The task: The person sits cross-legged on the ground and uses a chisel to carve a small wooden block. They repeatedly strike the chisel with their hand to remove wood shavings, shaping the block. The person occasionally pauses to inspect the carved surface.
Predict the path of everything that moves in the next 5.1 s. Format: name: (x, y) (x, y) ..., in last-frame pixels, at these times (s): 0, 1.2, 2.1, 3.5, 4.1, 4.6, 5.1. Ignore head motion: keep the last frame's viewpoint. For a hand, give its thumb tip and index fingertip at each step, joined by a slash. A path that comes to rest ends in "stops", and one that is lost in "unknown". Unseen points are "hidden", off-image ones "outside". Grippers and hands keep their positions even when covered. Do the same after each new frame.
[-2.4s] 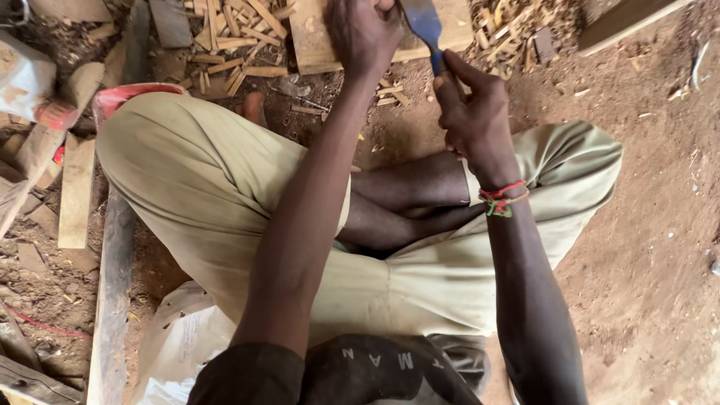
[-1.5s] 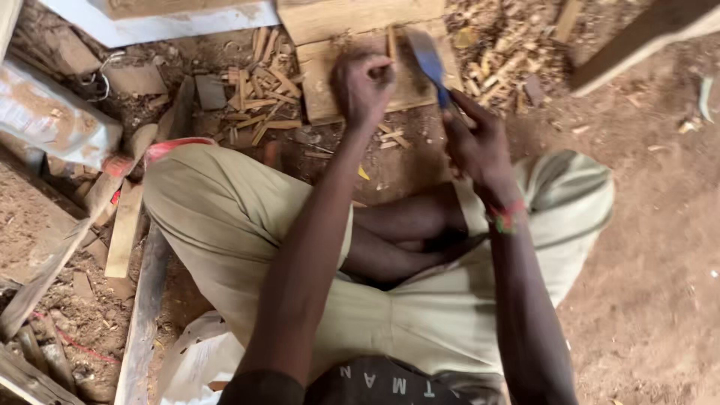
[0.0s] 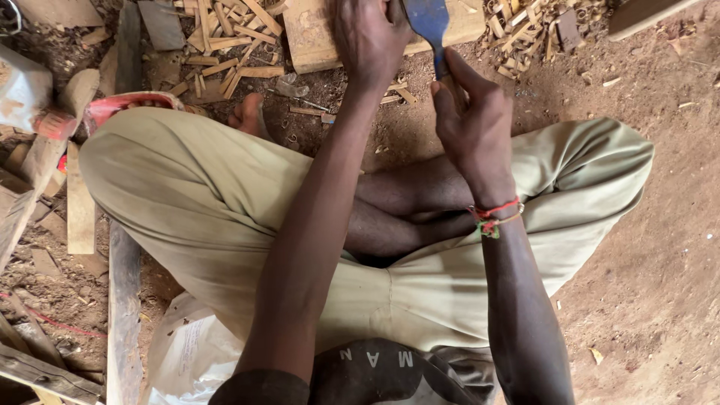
blue wide chisel with wooden handle: (436, 47) (481, 55) (461, 54) (445, 63) (444, 53) stops
left hand: outside/(392, 4) (390, 2)/outside outside/(389, 0) outside outside (390, 6)/(395, 12) (402, 3)/outside
right hand: (439, 83)/(452, 48) (475, 96)/(486, 62) (457, 100)/(475, 62) (445, 106)/(457, 70) (444, 93)/(456, 60) (448, 91)/(458, 60) (447, 92)/(458, 54)

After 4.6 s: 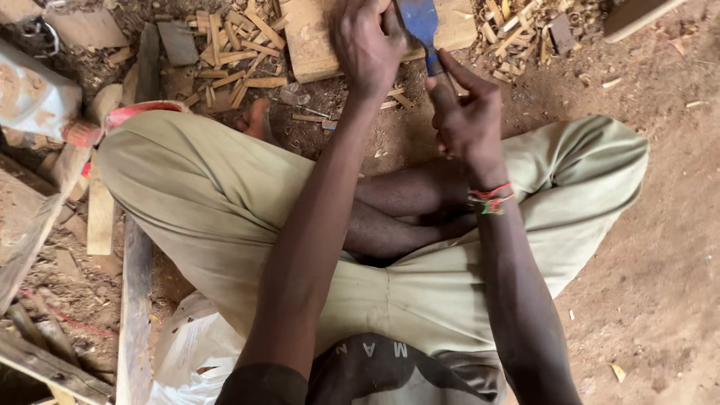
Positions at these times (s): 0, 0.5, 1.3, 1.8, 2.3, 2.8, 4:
blue wide chisel with wooden handle: (429, 47) (431, 46) (420, 27) (473, 50) (514, 37) (525, 49) outside
left hand: (383, 7)/(388, 13) (395, 5)/outside outside outside outside outside outside
right hand: (435, 82)/(445, 55) (434, 82)/(443, 47) (422, 61)/(434, 30) (463, 96)/(484, 57) (480, 117)/(527, 69) (487, 137)/(537, 67) outside

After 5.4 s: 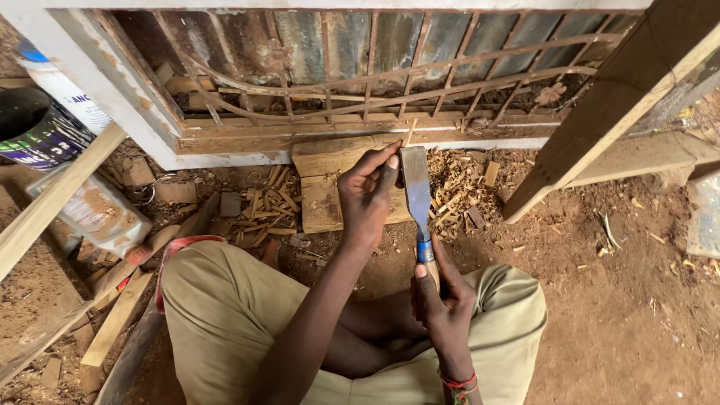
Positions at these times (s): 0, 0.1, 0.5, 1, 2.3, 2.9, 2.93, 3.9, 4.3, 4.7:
thin wooden peg: (407, 137) (411, 139) (422, 145) (415, 139) (421, 152) (423, 149) (423, 148) (417, 145) (416, 138) (427, 136)
left hand: (399, 164)/(399, 149) (400, 166)/(401, 151) (413, 177)/(416, 160) (402, 170)/(405, 153) (410, 178)/(410, 165) (414, 180)/(414, 166) (413, 180)/(414, 167) (411, 175)/(408, 158) (410, 171)/(407, 155) (421, 175)/(419, 157)
right hand: (420, 270)/(434, 235) (420, 270)/(434, 236) (428, 267)/(440, 236) (433, 270)/(445, 237) (430, 266)/(443, 235) (428, 258)/(441, 229) (428, 258)/(441, 229) (425, 260)/(438, 230) (424, 252)/(435, 225) (435, 251)/(438, 228)

